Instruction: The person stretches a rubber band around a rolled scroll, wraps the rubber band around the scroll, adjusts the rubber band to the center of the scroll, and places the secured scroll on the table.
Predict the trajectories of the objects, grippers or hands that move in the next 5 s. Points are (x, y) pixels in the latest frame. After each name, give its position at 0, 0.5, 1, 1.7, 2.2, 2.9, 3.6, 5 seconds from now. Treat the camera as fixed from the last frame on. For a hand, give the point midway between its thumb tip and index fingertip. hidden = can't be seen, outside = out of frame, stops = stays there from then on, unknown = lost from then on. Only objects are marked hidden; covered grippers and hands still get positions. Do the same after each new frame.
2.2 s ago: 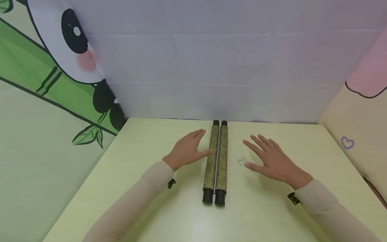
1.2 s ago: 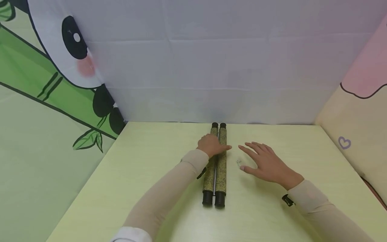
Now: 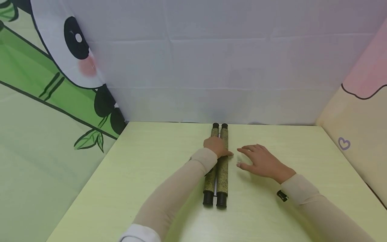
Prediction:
rolled green patterned scroll with black ends: (218, 161) (217, 161) (217, 161) (214, 154) (210, 139) (212, 133) (213, 127) (219, 122)
thin white rubber band: (239, 162) (239, 162) (240, 161) hidden hidden (241, 162) hidden (244, 152)
left hand: (220, 153) (219, 149) (218, 151) (212, 139) (207, 120) (207, 113) (207, 113) (221, 120)

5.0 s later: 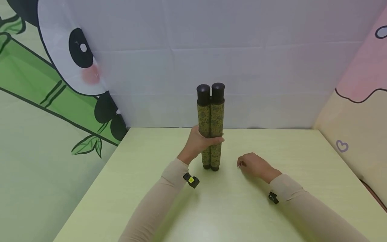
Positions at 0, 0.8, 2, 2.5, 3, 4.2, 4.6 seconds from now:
thin white rubber band: (240, 165) (237, 155) (237, 151) (237, 148) (237, 157) (231, 169) (232, 164)
left hand: (215, 132) (216, 129) (211, 130) (214, 131) (211, 137) (210, 142) (211, 141)
right hand: (233, 166) (230, 154) (229, 151) (230, 147) (226, 156) (224, 167) (225, 158)

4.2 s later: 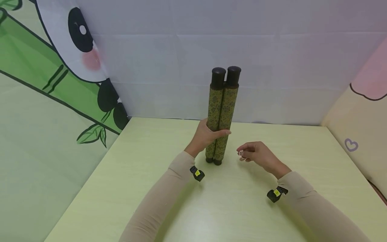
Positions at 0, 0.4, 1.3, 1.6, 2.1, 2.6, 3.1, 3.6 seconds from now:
thin white rubber band: (241, 153) (243, 148) (248, 134) (252, 134) (250, 119) (253, 99) (234, 74) (214, 78)
right hand: (234, 152) (235, 143) (243, 127) (243, 130) (241, 119) (245, 101) (228, 78) (206, 82)

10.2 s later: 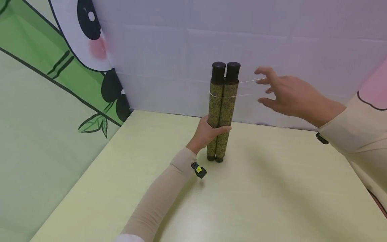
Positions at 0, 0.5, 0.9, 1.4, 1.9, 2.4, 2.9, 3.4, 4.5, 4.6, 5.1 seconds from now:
thin white rubber band: (236, 93) (245, 91) (248, 90) (249, 93) (248, 95) (247, 92) (249, 85) (251, 86) (232, 85) (230, 84) (219, 82)
right hand: (252, 90) (275, 95) (284, 90) (278, 88) (285, 94) (265, 88) (272, 67) (270, 72) (223, 74) (221, 74) (211, 76)

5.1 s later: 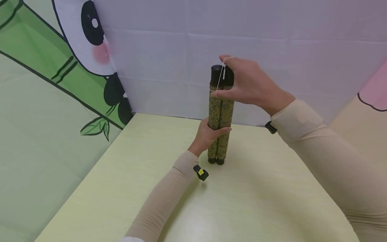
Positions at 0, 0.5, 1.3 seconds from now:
thin white rubber band: (218, 83) (213, 81) (219, 93)
right hand: (211, 77) (205, 76) (209, 86)

